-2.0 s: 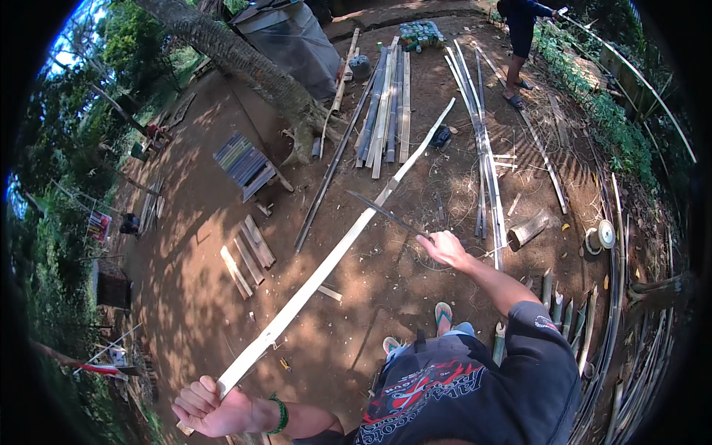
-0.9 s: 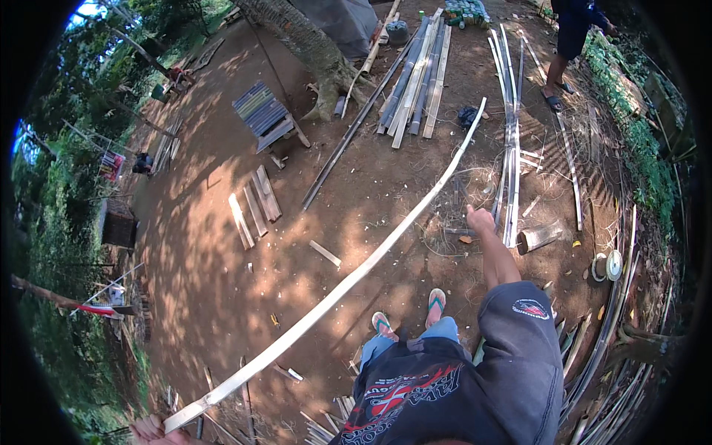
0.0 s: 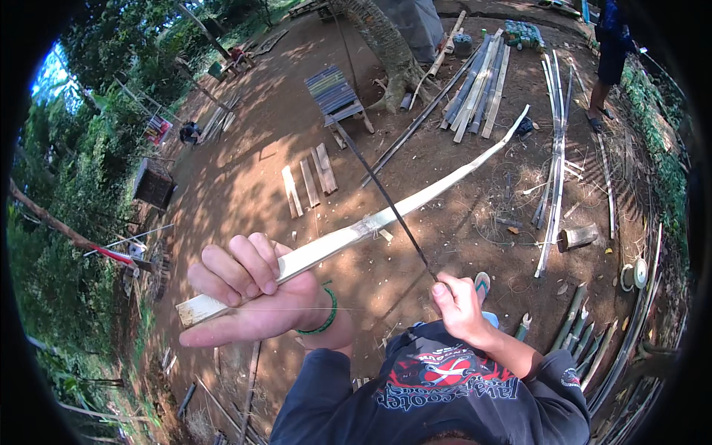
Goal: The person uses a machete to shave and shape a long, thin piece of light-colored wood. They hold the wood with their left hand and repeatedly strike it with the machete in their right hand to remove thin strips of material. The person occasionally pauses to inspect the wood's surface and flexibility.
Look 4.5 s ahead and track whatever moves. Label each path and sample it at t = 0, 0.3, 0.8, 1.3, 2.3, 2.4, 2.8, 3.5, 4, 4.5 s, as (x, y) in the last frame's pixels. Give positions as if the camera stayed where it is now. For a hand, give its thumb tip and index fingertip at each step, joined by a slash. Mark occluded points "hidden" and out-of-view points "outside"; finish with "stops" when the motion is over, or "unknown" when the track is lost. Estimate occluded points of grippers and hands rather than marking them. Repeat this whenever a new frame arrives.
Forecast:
long bamboo strip: (384, 218) (406, 265) (425, 254) (450, 217) (396, 253) (383, 257) (369, 270) (390, 239) (416, 221) (419, 228)
machete: (398, 217) (381, 233) (351, 248) (495, 192) (453, 180) (449, 181) (421, 213) (436, 200) (486, 194) (520, 213)
left hand: (178, 341)/(232, 301) (225, 390)/(277, 342) (241, 396)/(281, 346) (223, 407)/(269, 356) (192, 438)/(209, 400) (201, 431)/(176, 358) (289, 320)/(310, 283) (261, 348)/(312, 331) (242, 359)/(294, 350) (235, 353)/(283, 354)
right hand: (431, 286)/(435, 296) (412, 303)/(424, 310) (412, 303)/(425, 308) (505, 220)/(506, 243) (433, 209)/(441, 218) (427, 212)/(434, 221) (397, 243)/(401, 254) (459, 243)/(465, 246) (492, 220)/(495, 223) (518, 236)/(521, 241)

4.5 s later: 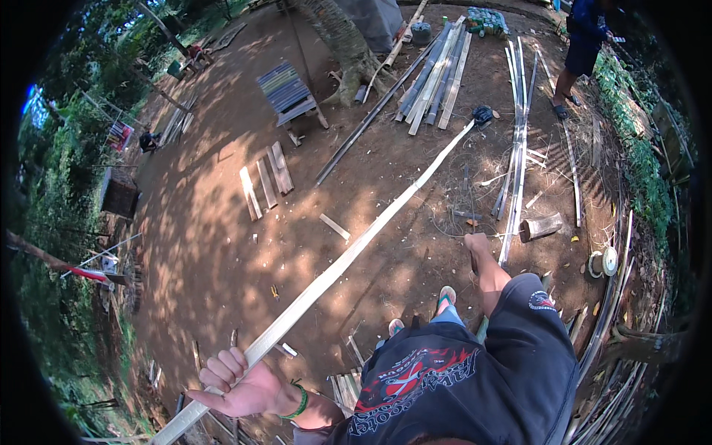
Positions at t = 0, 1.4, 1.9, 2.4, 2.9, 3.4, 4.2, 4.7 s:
long bamboo strip: (339, 267) (347, 296) (367, 263) (340, 261) (282, 299) (284, 304) (275, 319) (289, 294)
machete: (472, 214) (422, 230) (407, 227) (516, 245) (399, 208) (387, 209) (400, 161) (402, 168)
left hand: (190, 396)/(228, 393) (249, 419)/(256, 398) (217, 427)/(238, 415) (183, 390)/(219, 370) (192, 376)/(217, 349) (204, 400)/(189, 347) (193, 434)/(205, 424) (217, 349)/(243, 345)
right hand: (469, 238)/(474, 241) (443, 270)/(449, 273) (441, 256)/(445, 257) (510, 265)/(510, 271) (389, 244)/(385, 244) (364, 213)/(367, 219) (375, 171)/(383, 175) (405, 213)/(414, 221)

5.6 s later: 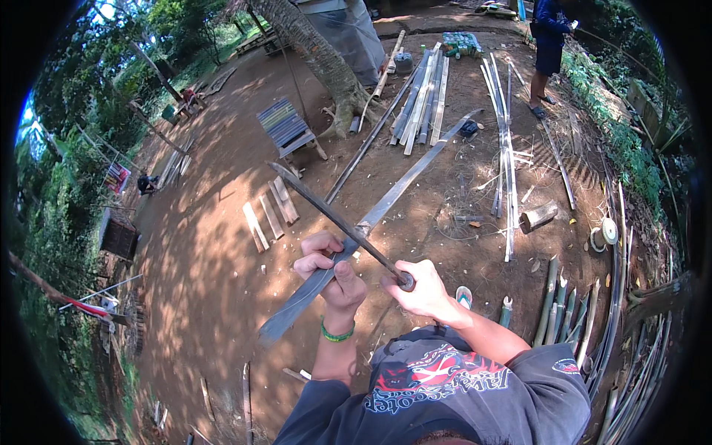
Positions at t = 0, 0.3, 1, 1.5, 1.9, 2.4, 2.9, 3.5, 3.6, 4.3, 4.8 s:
long bamboo strip: (384, 205) (392, 206) (395, 184) (394, 178) (379, 204) (347, 267) (332, 271) (362, 241) (365, 242) (347, 227) (365, 237)
machete: (345, 226) (353, 224) (395, 196) (443, 177) (402, 186) (316, 221) (319, 306) (372, 252) (364, 275) (370, 243) (417, 205)
left hand: (346, 265)/(328, 260) (345, 276)/(328, 270) (318, 267)/(308, 268) (303, 243)/(299, 241) (284, 269)/(300, 256) (240, 362)/(263, 332) (238, 398)/(276, 375) (251, 408)/(266, 373) (253, 410)/(265, 373) (242, 397)/(263, 367) (252, 412)/(266, 372)
right hand: (389, 281)/(404, 283) (402, 277)/(410, 274) (424, 241)/(431, 243) (451, 220)/(458, 225) (424, 235)/(435, 240) (365, 252)/(366, 250) (385, 320)/(395, 310) (433, 282)/(444, 278) (436, 281)/(446, 277) (427, 277)/(438, 276) (451, 251)/(461, 254)

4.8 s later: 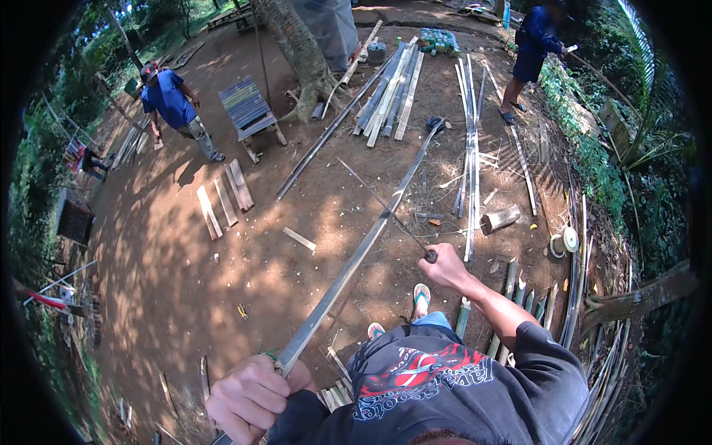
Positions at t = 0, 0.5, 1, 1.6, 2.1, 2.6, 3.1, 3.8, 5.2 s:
long bamboo strip: (350, 267) (360, 265) (374, 252) (385, 225) (381, 241) (355, 256) (455, 169) (448, 168) (418, 154)
machete: (389, 211) (389, 213) (384, 228) (419, 190) (422, 168) (433, 157) (431, 142) (429, 166) (393, 184)
left hand: outside/(253, 421) outside/(252, 429) outside/(265, 434) outside/(239, 424) outside/(270, 444) (358, 381)/(260, 259) (437, 212)/(428, 237) (407, 217)/(416, 246) (347, 201)/(365, 234)
right hand: (423, 262)/(432, 265) (421, 264)/(430, 265) (420, 266)/(428, 263) (438, 238)/(445, 240) (407, 191)/(403, 201) (415, 178)/(417, 185) (439, 210)/(445, 221) (449, 206)/(454, 212) (428, 213)/(434, 215)

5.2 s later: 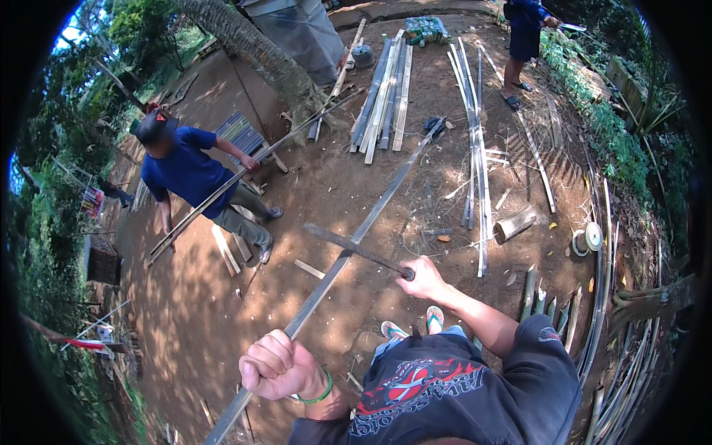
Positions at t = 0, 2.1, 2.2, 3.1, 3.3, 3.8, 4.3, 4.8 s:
long bamboo strip: (337, 267) (282, 283) (280, 283) (288, 209) (294, 196) (364, 165) (362, 192) (301, 194)
machete: (358, 249) (468, 244) (474, 262) (349, 218) (392, 197) (332, 200) (410, 170) (477, 231)
left hand: (241, 362)/(270, 376) (218, 357)/(254, 346) (221, 358)/(254, 346) (182, 340)/(198, 298) (173, 335)/(193, 293) (225, 346)/(265, 322) (231, 350)/(271, 325) (193, 326)/(228, 302)
right hand: (400, 278)/(409, 277) (461, 262)/(467, 262) (469, 278)/(474, 277) (387, 253)/(402, 252) (414, 237)/(430, 240) (389, 229)/(406, 231) (420, 210)/(427, 217) (478, 250)/(482, 255)

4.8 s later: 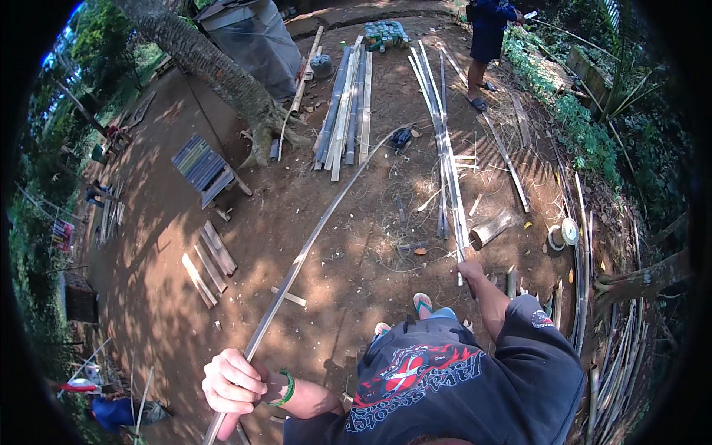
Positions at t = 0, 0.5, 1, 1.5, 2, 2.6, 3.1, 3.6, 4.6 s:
long bamboo strip: (291, 274) (293, 273) (312, 297) (301, 308) (278, 315) (279, 378) (312, 386) (327, 395) (326, 408)
machete: (461, 250) (454, 233) (448, 216) (470, 331) (472, 335) (403, 257) (380, 252) (374, 258) (380, 247)
left hand: (217, 432)/(242, 402) (192, 399)/(219, 383) (217, 423)/(243, 415) outside/(238, 434) outside/(226, 426) (237, 443)/(262, 431) outside/(289, 434) outside/(310, 439) outside
right hand: (464, 270)/(467, 273) (486, 333)/(487, 336) (434, 239)/(439, 244) (468, 327)/(474, 328) (471, 325)/(476, 327) (407, 278)/(416, 285) (372, 263)/(375, 267) (367, 275)/(374, 276) (370, 265)/(376, 269)

